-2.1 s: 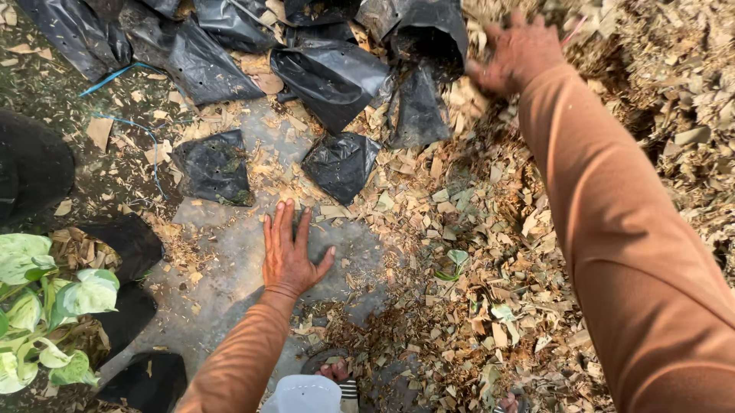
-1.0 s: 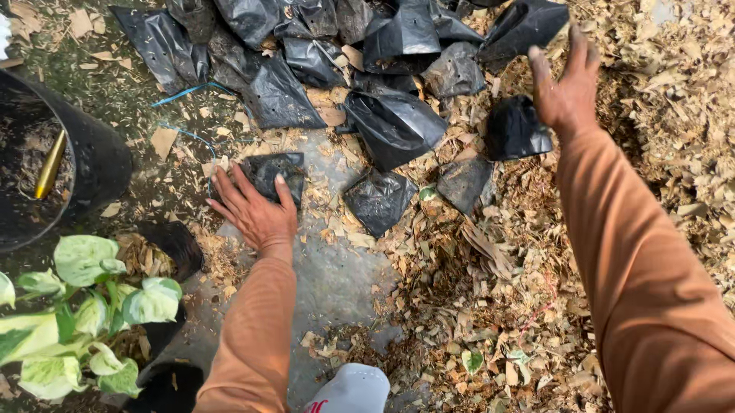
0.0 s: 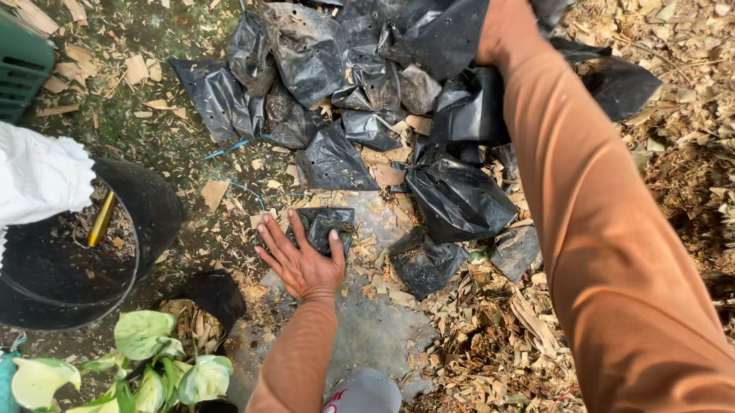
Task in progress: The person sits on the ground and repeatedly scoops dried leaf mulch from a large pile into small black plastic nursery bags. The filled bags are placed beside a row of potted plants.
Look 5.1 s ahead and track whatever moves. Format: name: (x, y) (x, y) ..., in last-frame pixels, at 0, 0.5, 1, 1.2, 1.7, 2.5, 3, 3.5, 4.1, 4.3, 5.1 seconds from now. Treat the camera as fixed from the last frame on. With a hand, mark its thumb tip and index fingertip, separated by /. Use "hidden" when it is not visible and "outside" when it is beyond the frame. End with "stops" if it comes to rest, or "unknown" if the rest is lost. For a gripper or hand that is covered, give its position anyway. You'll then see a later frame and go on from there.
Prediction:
small black perforated nursery bag: (334, 161) (334, 161) (334, 161) (334, 161) (334, 161) (334, 161) (354, 253) outside outside outside outside
bunch of black nursery bags: (466, 240) (474, 311) (443, 397) (443, 397) (443, 397) (443, 397) (443, 397) (443, 397) outside outside outside
bunch of dusty black nursery bags: (276, 78) (276, 78) (276, 78) (297, 90) (407, 262) (512, 323) outside outside stops
left hand: (333, 232)/(290, 211) (337, 242)/(290, 212) (331, 236)/(289, 210) (333, 235)/(289, 209) (329, 236)/(291, 212) (268, 230)/(261, 206) (348, 301)/(339, 272) outside outside outside outside

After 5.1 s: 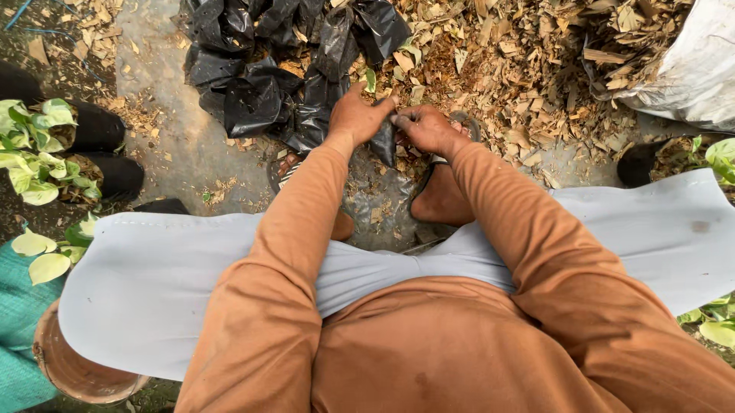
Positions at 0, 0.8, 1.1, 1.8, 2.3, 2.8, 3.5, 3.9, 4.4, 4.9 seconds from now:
small black perforated nursery bag: (385, 135) (383, 124) (393, 120) (370, 118) (375, 112) (390, 111) (393, 103) (391, 107) (386, 104) (379, 106)
handful of dried leaf mulch: hidden hidden hidden hidden (423, 121) (407, 90) (399, 91) hidden hidden hidden
left hand: (390, 95)/(360, 82) (391, 125)/(378, 113) (361, 129)/(373, 112) (350, 124)/(357, 111) (366, 129)/(366, 102) (386, 132)/(380, 104) (387, 129)/(378, 90) (394, 127)/(378, 89) (386, 117)/(373, 87) (354, 117)/(366, 88)
right hand: (392, 120)/(388, 124) (392, 118)/(389, 118) (406, 107)/(406, 98) (404, 99)/(425, 41) (419, 115)/(425, 79) (420, 94)/(416, 65) (405, 95)/(402, 77) (405, 124)/(386, 107) (412, 105)/(389, 98) (424, 150)/(414, 135)

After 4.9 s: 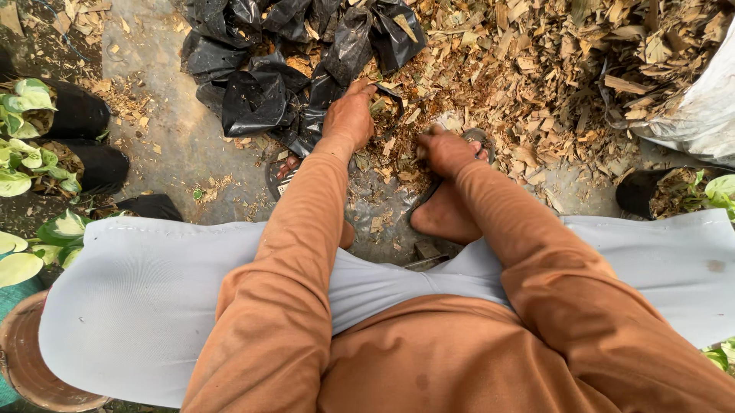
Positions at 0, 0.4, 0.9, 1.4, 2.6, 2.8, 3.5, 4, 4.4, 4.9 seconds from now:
small black perforated nursery bag: (386, 108) (382, 111) (369, 102) (367, 111) (370, 113) (371, 112) (376, 104) (355, 65) (296, 15) (380, 114)
left hand: (358, 116)/(372, 87) (363, 114)/(368, 85) (360, 108)/(360, 89) (344, 115)/(353, 105) (358, 119)/(363, 93) (366, 118)/(372, 94) (356, 115)/(370, 91) (346, 51)/(347, 47) outside (369, 121)/(368, 90)
right hand: (428, 155)/(418, 139) (405, 101)/(397, 81) (388, 135)/(362, 113) (398, 113)/(380, 105) (383, 111)/(374, 100) (383, 109)/(376, 112) (392, 143)/(373, 122) (448, 77)/(440, 68) (370, 87)/(368, 54) (408, 161)/(407, 144)

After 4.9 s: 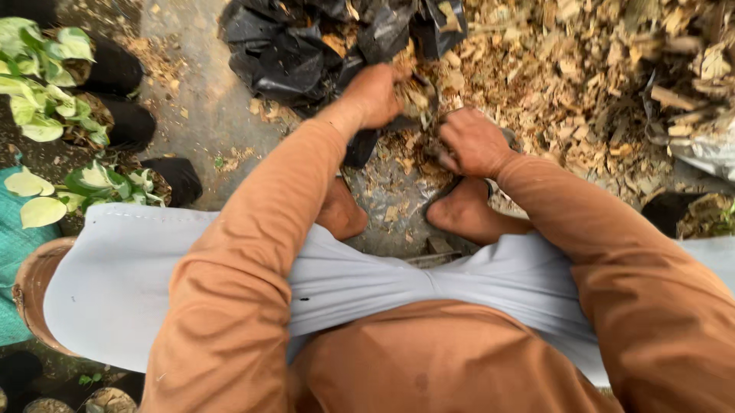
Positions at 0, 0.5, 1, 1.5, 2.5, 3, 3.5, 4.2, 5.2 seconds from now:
small black perforated nursery bag: (413, 101) (446, 103) (420, 132) (409, 125) (422, 131) (412, 132) (413, 128) (310, 59) (200, 61)
left hand: (402, 107)/(404, 74) (423, 113)/(442, 77) (398, 135)/(418, 115) (396, 132)/(412, 107) (407, 123)/(412, 121) (396, 126)/(417, 115) (395, 137)/(420, 116) (280, 52)/(287, 22) (192, 42)/outside
right hand: (436, 152)/(437, 134) (449, 124)/(436, 104) (434, 169)/(420, 139) (416, 154)/(399, 138) (423, 166)/(409, 148) (420, 161)/(409, 144) (417, 162)/(406, 141) (419, 95)/(417, 60) (451, 77)/(473, 27)

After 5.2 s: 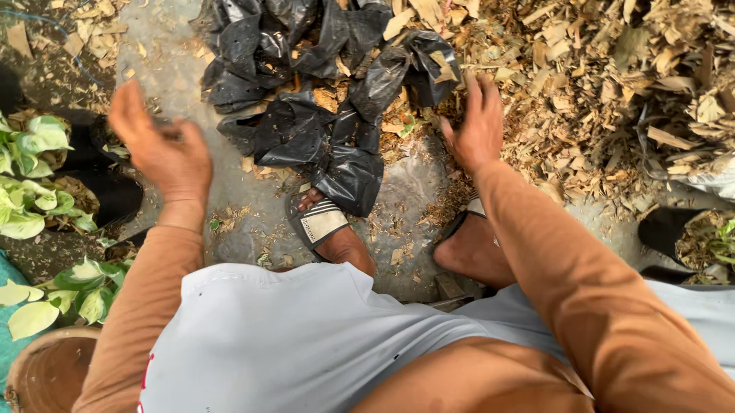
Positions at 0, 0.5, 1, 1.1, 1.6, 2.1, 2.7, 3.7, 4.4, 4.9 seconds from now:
small black perforated nursery bag: (188, 136) (134, 138) stops
small black nursery bag: (433, 67) (432, 106) (400, 153) (396, 148) (409, 149) (415, 145) (405, 142) (416, 149) stops
handful of dried leaf mulch: hidden hidden hidden hidden (477, 106) (459, 127) (421, 143) (423, 154) hidden hidden
left hand: (181, 125)/(140, 84) (417, 152)/(431, 119) (378, 154)/(382, 142) (369, 150)/(385, 138) (385, 154)/(388, 152) (405, 162)/(399, 129) (412, 176)/(412, 154) (409, 172)/(404, 131) (420, 171)/(414, 144) (402, 161)/(410, 139)
right hand: (447, 121)/(467, 76) (452, 104)/(458, 96) (449, 85)/(491, 39) (430, 106)/(459, 55) (482, 133)/(477, 108) (467, 143)/(469, 114) (430, 145)/(433, 149) (436, 170)/(424, 150) (453, 163)/(475, 107) (464, 151)/(456, 128)

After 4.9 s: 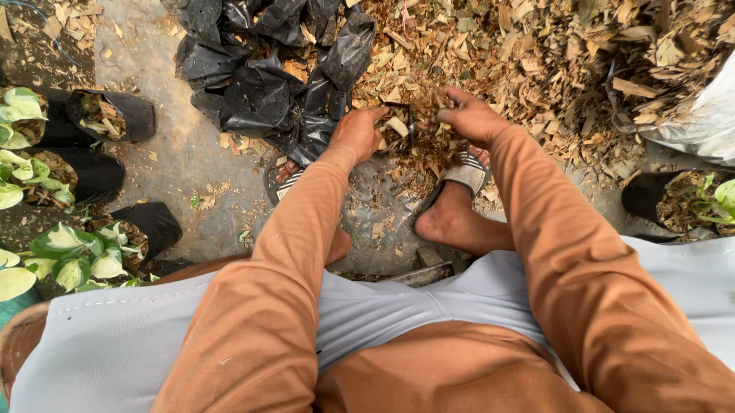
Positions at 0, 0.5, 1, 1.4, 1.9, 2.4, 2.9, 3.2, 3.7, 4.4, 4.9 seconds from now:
left hand: (379, 133)/(387, 112) (377, 137)/(380, 110) (374, 138)/(384, 113) (373, 135)/(390, 112) (374, 132)/(384, 110) (387, 161)/(384, 145) (384, 158)/(379, 160) (381, 141)/(377, 129) (366, 139)/(368, 133) (374, 137)/(363, 138) (384, 131)/(370, 133)
right hand: (440, 121)/(433, 100) (408, 131)/(394, 104) (425, 149)/(406, 144) (418, 166)/(406, 152) (412, 145)/(393, 132) (413, 127)/(423, 132) (421, 161)/(414, 139) (427, 123)/(417, 118) (397, 144)/(381, 129) (393, 160)/(389, 136) (404, 150)/(391, 135)

